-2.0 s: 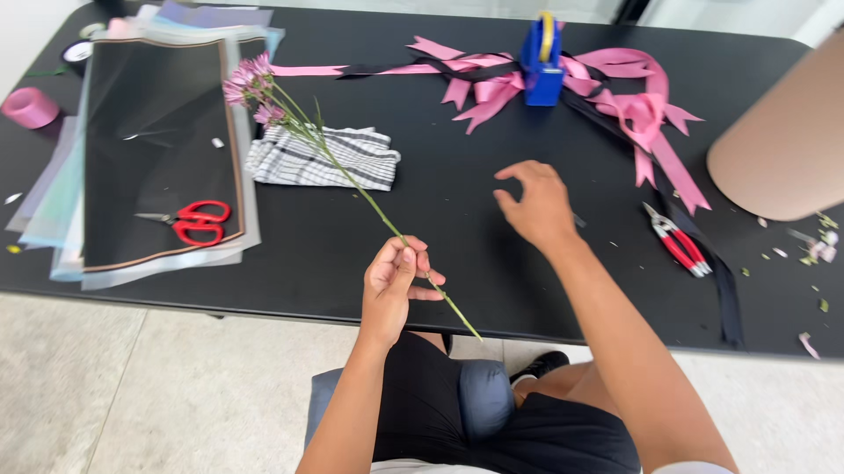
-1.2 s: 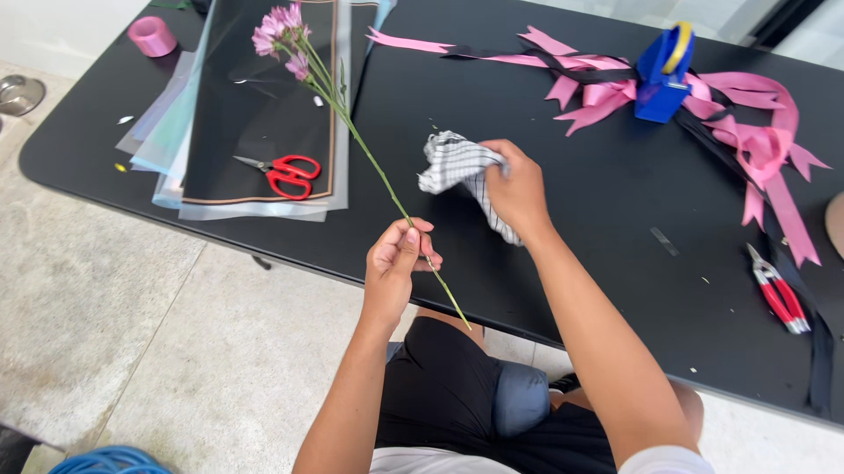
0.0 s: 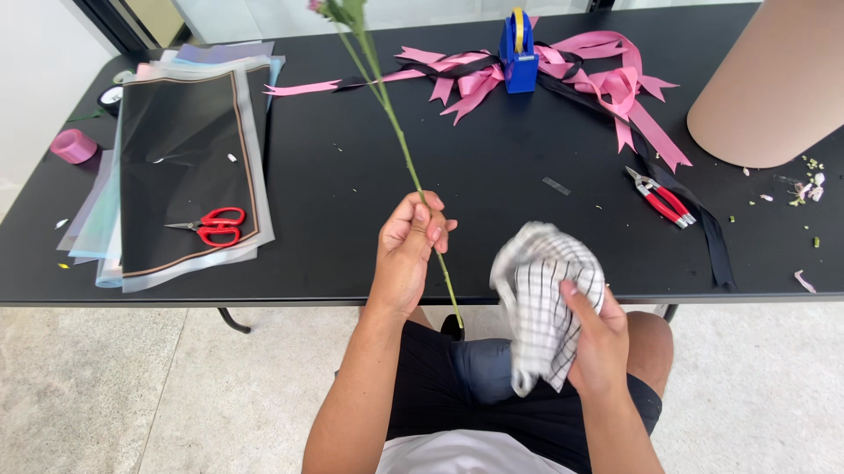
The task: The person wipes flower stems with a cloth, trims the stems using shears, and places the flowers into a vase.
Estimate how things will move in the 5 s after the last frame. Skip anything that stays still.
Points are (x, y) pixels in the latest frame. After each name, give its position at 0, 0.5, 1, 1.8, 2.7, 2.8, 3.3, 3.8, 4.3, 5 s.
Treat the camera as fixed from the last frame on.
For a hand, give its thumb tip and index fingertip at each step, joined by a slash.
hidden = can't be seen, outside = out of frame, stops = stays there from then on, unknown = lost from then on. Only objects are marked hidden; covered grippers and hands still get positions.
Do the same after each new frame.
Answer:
pink flower stem: (402, 142) (485, 95) (461, 108) (440, 79) (410, 84) (413, 80) (439, 69) (409, 56) (444, 77) (415, 71)
white checkered cloth: (543, 300) (513, 220) (525, 294) (497, 230) (481, 253) (478, 272) (555, 205) (480, 286) (556, 221) (509, 314)
left hand: (425, 205)/(442, 211) (493, 162)/(509, 169) (474, 162)/(490, 167) (448, 141)/(463, 136) (424, 130)/(432, 105) (427, 133)/(427, 102) (447, 124)/(456, 103) (426, 125)/(432, 105) (454, 142)/(453, 125) (428, 144)/(430, 122)
right hand: (556, 290)/(551, 274) (487, 212)/(498, 190) (505, 291)/(516, 268) (472, 246)/(468, 272) (462, 277)/(457, 301) (463, 300)/(482, 338) (522, 230)/(522, 216) (466, 311)/(488, 345) (524, 245)/(520, 229) (496, 336)/(501, 300)

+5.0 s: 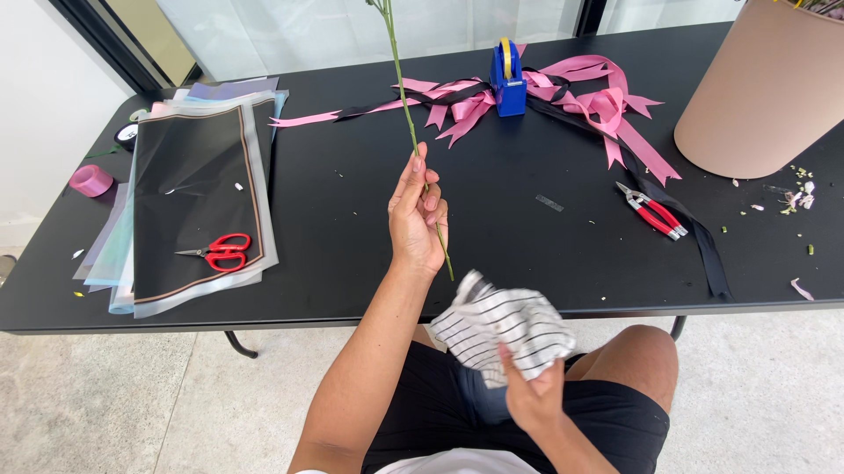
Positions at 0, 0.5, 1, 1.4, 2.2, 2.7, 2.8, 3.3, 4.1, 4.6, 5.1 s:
pink flower stem: (404, 100) (411, 105) (285, 128) (213, 156) (434, 162) (470, 193) (475, 198) (501, 217) (533, 211) (512, 216) (494, 199)
white checkered cloth: (504, 328) (474, 264) (431, 278) (382, 227) stops
red-handled pruning shears: (651, 211) (651, 211) (651, 211) (651, 211) (646, 207) (658, 197) (671, 192) (580, 275) (544, 301) (536, 301) (524, 289)
left hand: (418, 166)/(421, 146) (427, 173)/(428, 156) (319, 180)/(319, 162) (251, 204)/(251, 183) (455, 229)/(464, 222) (473, 243)/(487, 241) (478, 248)/(493, 245) (531, 275)/(529, 263) (537, 289)/(533, 274) (538, 289)/(534, 278) (520, 255)/(527, 274)
right hand: (493, 350)/(496, 314) (449, 288)/(443, 304) (429, 276)/(425, 267) (377, 213)/(387, 200) (641, 230)/(665, 209) (652, 217)/(671, 207) (657, 206)/(677, 199) (572, 283)/(572, 257) (555, 294)/(537, 265) (537, 299)/(515, 282) (525, 297)/(506, 284)

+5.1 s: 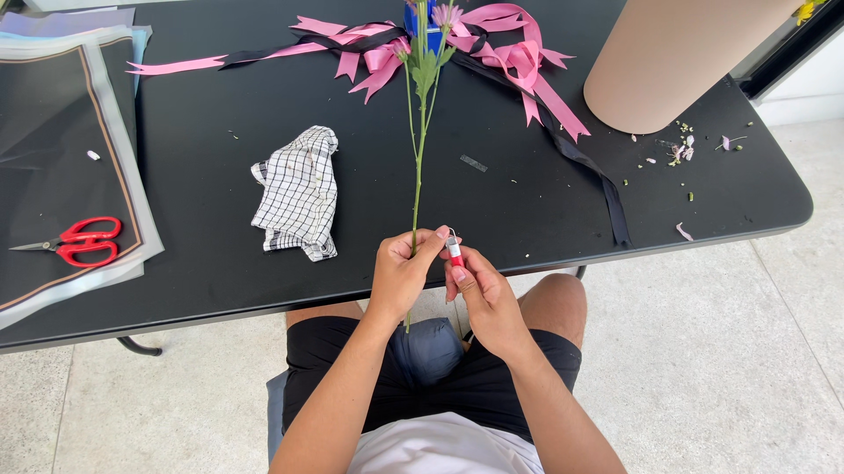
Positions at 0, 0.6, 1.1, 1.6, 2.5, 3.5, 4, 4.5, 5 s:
pink flower stem: (419, 165) (409, 159) (384, 176) (496, 193) (410, 191) (547, 150) (551, 144) stops
red-handled pruning shears: (456, 261) (452, 283) (437, 295) (478, 279) (578, 323) (639, 229) (645, 224) stops
left hand: (451, 225)/(459, 244) (434, 225)/(442, 240) (427, 236)/(444, 251) (475, 289)/(487, 293) (488, 211)/(498, 228) (578, 158)/(586, 164) stops
right hand: (457, 268)/(437, 255) (446, 353)/(448, 241) (479, 285)/(437, 284) (478, 270)/(455, 276) (556, 354)/(554, 296) (624, 236)/(644, 206) (630, 230)/(648, 201) (635, 233)/(647, 207) (644, 231)/(649, 207)

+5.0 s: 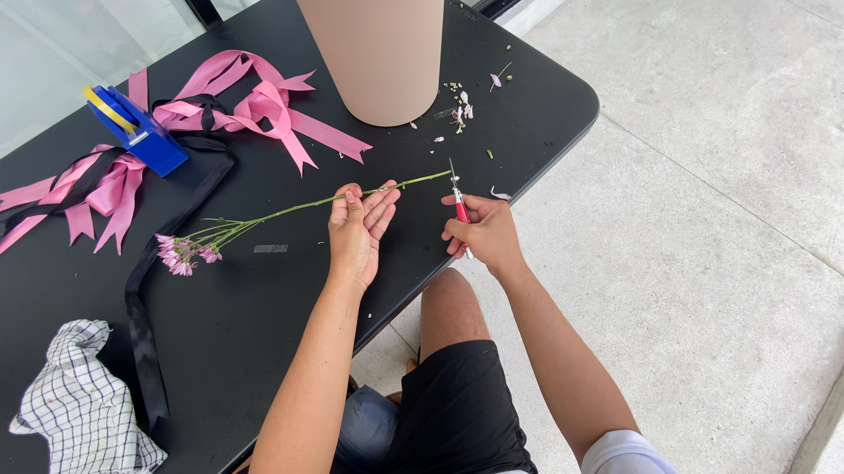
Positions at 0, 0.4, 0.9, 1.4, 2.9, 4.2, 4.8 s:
pink flower stem: (303, 207) (239, 201) (222, 232) (36, 363) (15, 377) stops
red-handled pruning shears: (460, 208) (463, 194) (421, 179) (432, 185) stops
left hand: (349, 191)/(360, 193) (292, 216)/(310, 222) (206, 334)/(245, 333) outside (234, 379)/(242, 359) (271, 358)/(284, 345) (263, 79)/(279, 64)
right hand: (450, 232)/(446, 202) (440, 219)/(468, 169) (412, 199)/(423, 165) (382, 205)/(380, 184) (274, 324)/(268, 327) outside outside

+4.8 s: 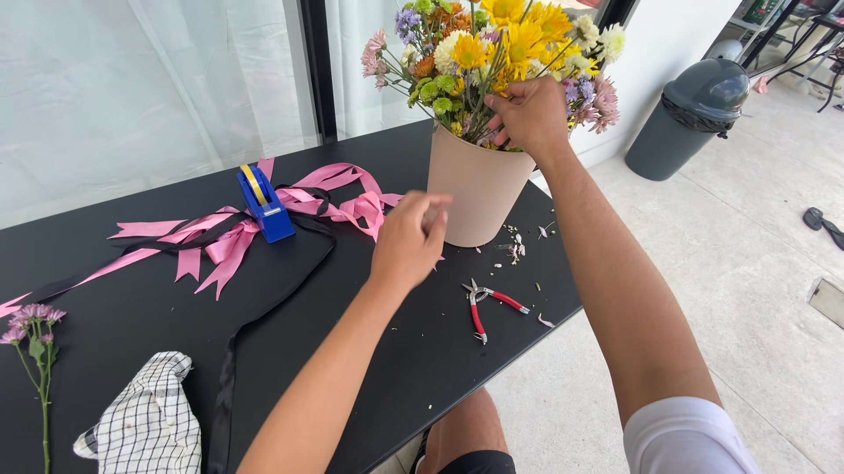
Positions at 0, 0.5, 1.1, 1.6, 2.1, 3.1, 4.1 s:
yellow daisy stem: (517, 63) (509, 68) (487, 70) (479, 48) (485, 42) (463, 38) (466, 32)
left hand: (440, 216)/(450, 209) (488, 114)/(483, 99) (479, 91)/(475, 89) (486, 66)/(478, 70) (495, 11)/(487, 20) (465, 30)/(463, 6) outside
right hand: (488, 97)/(491, 102) (504, 103)/(503, 107) (495, 110)/(495, 111) (489, 115)/(487, 114) (493, 116)/(485, 112) (489, 107)/(478, 109) (478, 144)/(473, 132)

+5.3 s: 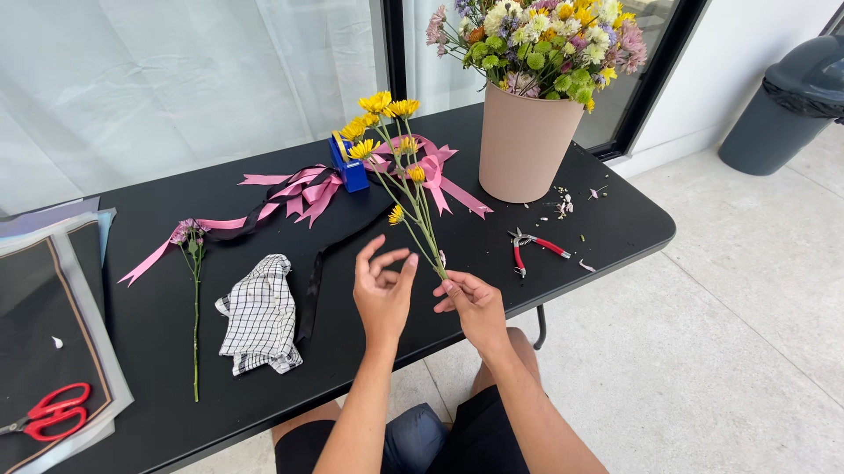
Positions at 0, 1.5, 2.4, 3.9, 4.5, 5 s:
white checkered cloth: (260, 316) (275, 310) (347, 386) (365, 377) (387, 352) (379, 433)
yellow daisy stem: (409, 198) (151, 326) (220, 293) (267, 259) (278, 247) (260, 251)
left hand: (415, 258)/(386, 235) (212, 375)/(208, 351) (285, 342)/(263, 317) (283, 289)/(290, 263) (301, 280)/(299, 258) (273, 278)/(272, 253)
right hand: (447, 281)/(440, 272) (269, 302)/(278, 305) (354, 368)/(358, 383) (342, 386)/(334, 356) (378, 351)/(374, 323) (373, 422)/(351, 404)

